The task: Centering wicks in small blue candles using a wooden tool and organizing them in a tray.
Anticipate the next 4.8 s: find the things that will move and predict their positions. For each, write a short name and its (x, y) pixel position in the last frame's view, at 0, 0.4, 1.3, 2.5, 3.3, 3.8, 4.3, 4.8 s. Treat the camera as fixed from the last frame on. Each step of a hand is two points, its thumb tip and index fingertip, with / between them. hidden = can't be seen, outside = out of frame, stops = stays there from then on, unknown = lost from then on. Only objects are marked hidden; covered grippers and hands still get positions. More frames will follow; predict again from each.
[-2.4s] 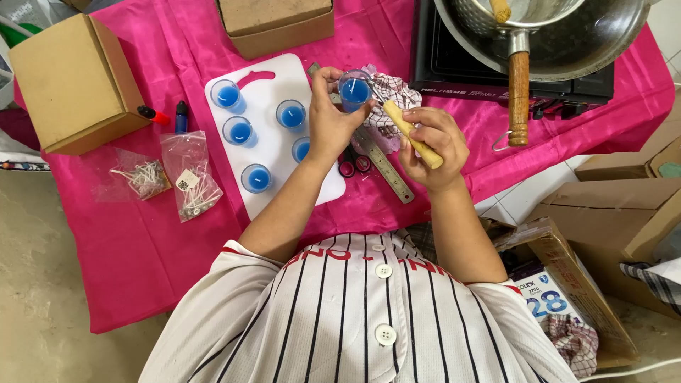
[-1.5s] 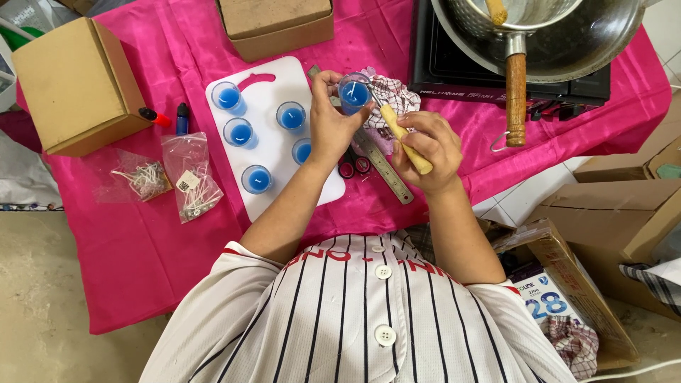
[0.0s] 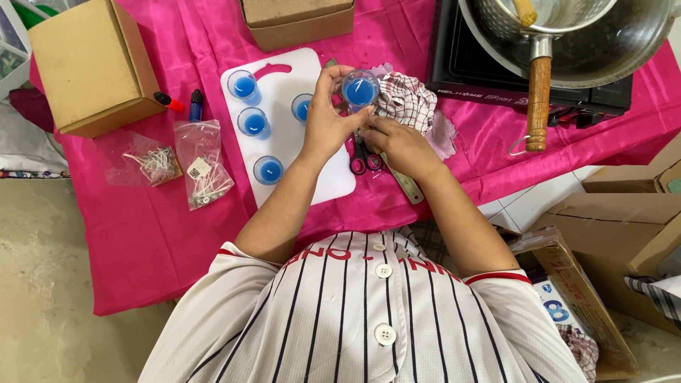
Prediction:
blue candle in small glass: (360, 90) (356, 91) (312, 59) (294, 68) stops
left hand: (374, 110)/(353, 75) (369, 111)/(345, 74) (330, 81)/(299, 48) (296, 85)/(286, 54) (286, 90)/(274, 62) (294, 146)/(294, 126) (308, 163)/(309, 129) (311, 160)/(311, 129)
right hand: (373, 144)/(361, 132) (390, 115)/(379, 101) (317, 78)/(303, 31) (299, 83)/(282, 51) (300, 71)/(287, 34) (345, 129)/(327, 113) (332, 172)/(321, 128) (323, 164)/(318, 128)

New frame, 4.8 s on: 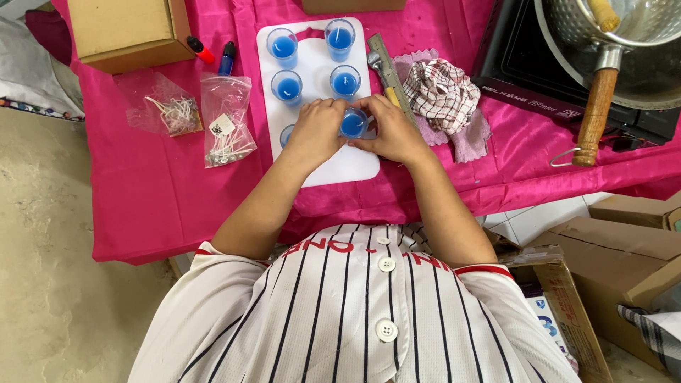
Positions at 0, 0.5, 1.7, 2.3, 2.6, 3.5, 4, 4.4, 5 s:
blue candle in small glass: (352, 124) (371, 115) (400, 84) (400, 81) (405, 73) (409, 68) stops
wooden-handled metal spatula tool: (392, 97) (392, 97) (420, 117) (442, 77) (497, 54) (580, 35) (589, 56) (581, 61) (563, 57)
left hand: (339, 139)/(346, 106) (365, 142)/(364, 92) (409, 104)/(388, 67) (413, 100)/(386, 65) (420, 91)/(400, 50) (428, 83)/(401, 50) (427, 84)/(404, 51) stops
right hand: (352, 144)/(354, 106) (373, 137)/(371, 95) (400, 136)/(408, 116) (425, 119)/(427, 109) (482, 95)/(469, 81) (517, 93)/(538, 77) (494, 111)/(517, 109) (484, 110)/(506, 109) (464, 109)/(484, 106)

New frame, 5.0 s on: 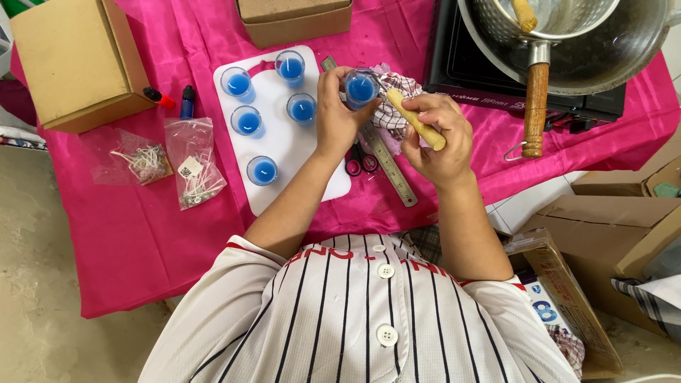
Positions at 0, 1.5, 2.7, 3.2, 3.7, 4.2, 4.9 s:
right hand: (408, 123)/(423, 119) (403, 120)/(409, 117) (404, 124)/(408, 121) (400, 125)/(407, 126) stops

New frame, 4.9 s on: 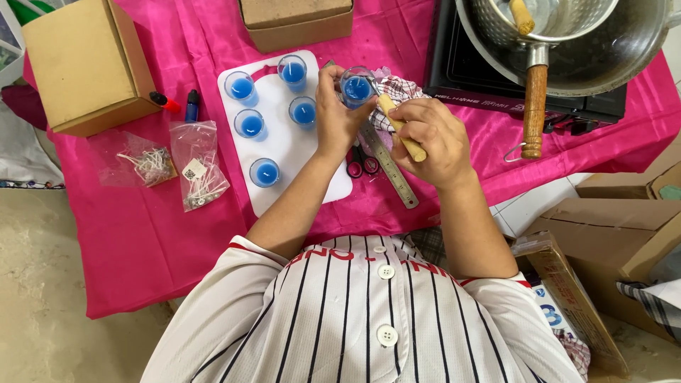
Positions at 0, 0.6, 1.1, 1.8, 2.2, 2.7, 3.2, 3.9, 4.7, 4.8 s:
blue candle in small glass: (358, 87) (356, 87) (356, 87) (366, 89) (372, 94) stops
wooden-handled metal spatula tool: (395, 117) (395, 118) (393, 120) (442, 95) (433, 110) (424, 112) stops
left hand: (381, 96)/(346, 76) (380, 95)/(344, 76) (378, 95)/(344, 76) (381, 107)/(360, 69) (382, 113)/(368, 79) (383, 117)/(371, 75) (384, 118)/(372, 75) (382, 119)/(370, 76) stops
right hand: (398, 128)/(404, 131) (393, 133)/(402, 135) (393, 135)/(402, 137) (458, 113)/(484, 106) (445, 121)/(474, 120) (431, 121)/(452, 124) (430, 121)/(450, 125) (428, 124)/(447, 127) stops

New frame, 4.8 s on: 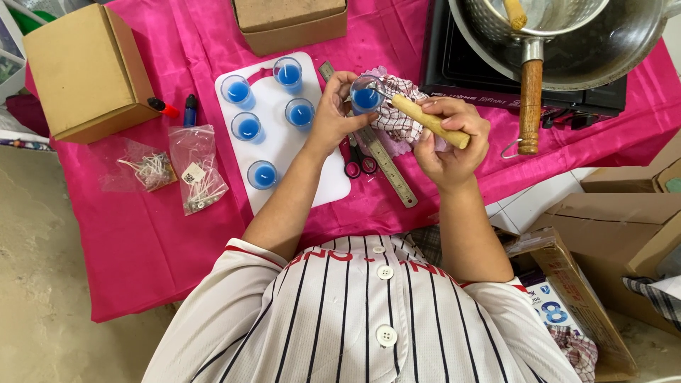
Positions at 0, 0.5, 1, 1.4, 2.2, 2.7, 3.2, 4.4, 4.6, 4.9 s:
blue candle in small glass: (366, 96) (370, 98) (369, 97) (370, 98) (371, 99) (366, 96) (357, 94) (361, 89) (359, 88) (355, 86)
wooden-handled metal spatula tool: (417, 114) (422, 114) (421, 114) (421, 115) (422, 116) (441, 108) (418, 82) (380, 81) (380, 80) (409, 74)
left hand: (383, 117)/(361, 79) (378, 122)/(369, 80) (377, 121)/(370, 80) (378, 122)/(371, 81) (375, 122)/(371, 82) (370, 119)/(362, 77) (365, 114)/(350, 78) (369, 105)/(348, 75) stops
right hand: (424, 126)/(444, 127) (429, 124)/(449, 127) (428, 123)/(449, 125) (428, 125)/(449, 127) (431, 127)/(452, 128) (446, 128)/(472, 129) (409, 83)/(403, 68) (355, 104)/(366, 60) (348, 106)/(368, 63) (398, 72)/(391, 60)

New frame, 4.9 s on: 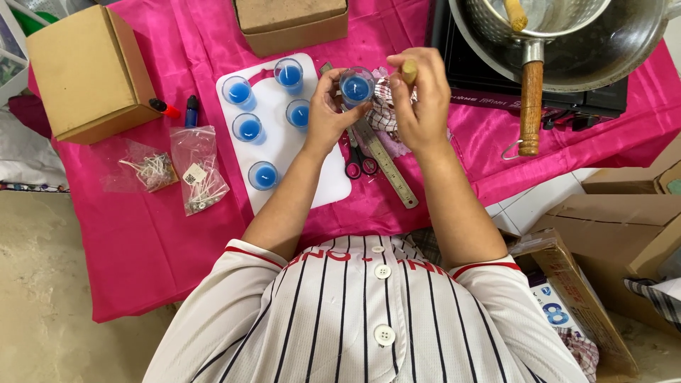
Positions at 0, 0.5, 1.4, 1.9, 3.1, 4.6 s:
wooden-handled metal spatula tool: (409, 76) (415, 80) (399, 109) (397, 110) (398, 111) (412, 110)
right hand: (397, 74)/(391, 62) (416, 96)/(424, 81) (399, 122)/(410, 113) (395, 124)/(406, 113) (397, 127)/(409, 117) (422, 119)/(426, 112)

